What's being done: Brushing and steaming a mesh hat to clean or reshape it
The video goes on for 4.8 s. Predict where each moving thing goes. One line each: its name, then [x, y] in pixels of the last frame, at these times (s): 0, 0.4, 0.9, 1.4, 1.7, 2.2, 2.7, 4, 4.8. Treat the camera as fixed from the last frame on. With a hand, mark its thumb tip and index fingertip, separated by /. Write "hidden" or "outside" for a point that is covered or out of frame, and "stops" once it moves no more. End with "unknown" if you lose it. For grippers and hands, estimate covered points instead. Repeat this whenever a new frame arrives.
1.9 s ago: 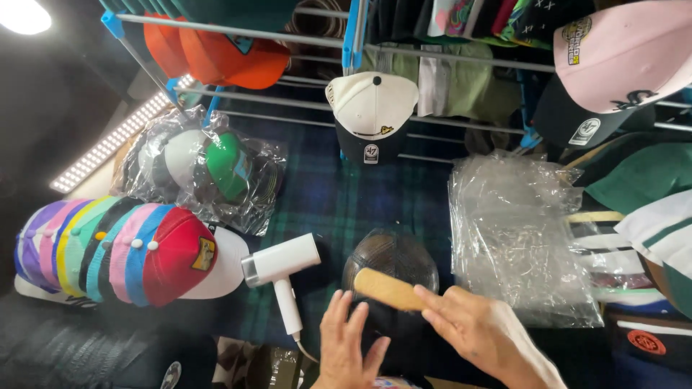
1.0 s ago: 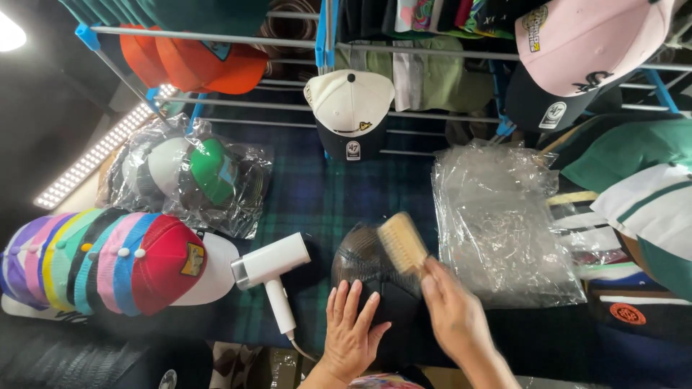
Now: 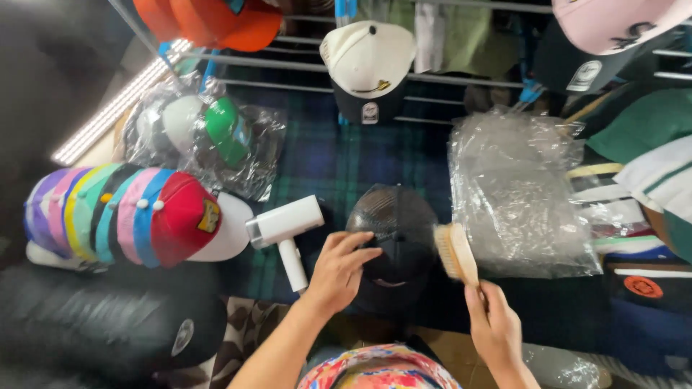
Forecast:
wooden brush: [458, 255] [370, 324] [371, 316] [358, 293] [453, 296] [414, 318] [429, 295] [413, 219] [341, 238]
left hand: [360, 256]/[379, 250] [362, 253]/[380, 246] [363, 255]/[380, 249] [363, 254]/[380, 249] [363, 254]/[380, 248] [363, 257]/[381, 249] [394, 308]/[394, 284] [387, 238]/[390, 210] [342, 267]/[334, 242]
right hand: [470, 296]/[473, 290] [402, 349]/[401, 338] [407, 348]/[409, 345] [377, 317]/[378, 304] [470, 332]/[472, 322] [443, 345]/[452, 342] [441, 335]/[445, 321] [398, 279]/[395, 260] [396, 277]/[394, 260]

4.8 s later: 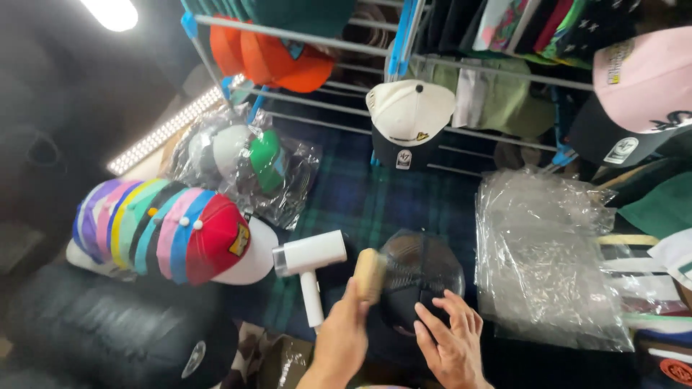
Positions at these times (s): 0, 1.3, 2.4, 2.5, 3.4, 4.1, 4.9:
wooden brush: [368, 278] [464, 255] [498, 347] [500, 377] [504, 359] stops
black mesh cap: [419, 281] [410, 302] [405, 289] [410, 294] [414, 294] [421, 234] [420, 286]
left hand: [363, 307]/[356, 280] [377, 330]/[366, 311] [359, 323]/[364, 324] [360, 324]/[364, 326] [360, 305]/[360, 295] [382, 218]/[380, 216] [377, 284]/[374, 259]
right hand: [417, 323]/[416, 306] [468, 282]/[465, 281] outside/[521, 381] outside [478, 329]/[466, 309] [471, 220]/[453, 224] [469, 293]/[462, 268]

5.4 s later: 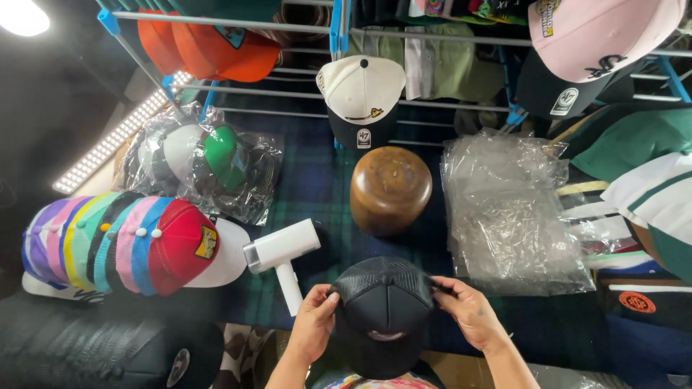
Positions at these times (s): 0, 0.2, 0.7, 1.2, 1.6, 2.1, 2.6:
black mesh cap: [384, 308] [387, 313] [390, 317] [383, 324] [411, 263] [374, 295] [378, 287]
left hand: [337, 294]/[335, 292] [331, 296]/[327, 297] [338, 286]/[339, 278] [365, 274]/[373, 271] [354, 260]/[348, 249] [343, 283]/[348, 267] [336, 266]/[331, 254]
right hand: [436, 294]/[430, 277] [450, 289]/[444, 286] [434, 290]/[411, 286] [420, 269]/[398, 283] [405, 302]/[409, 300] [394, 291]/[412, 263] [409, 265]/[414, 262]

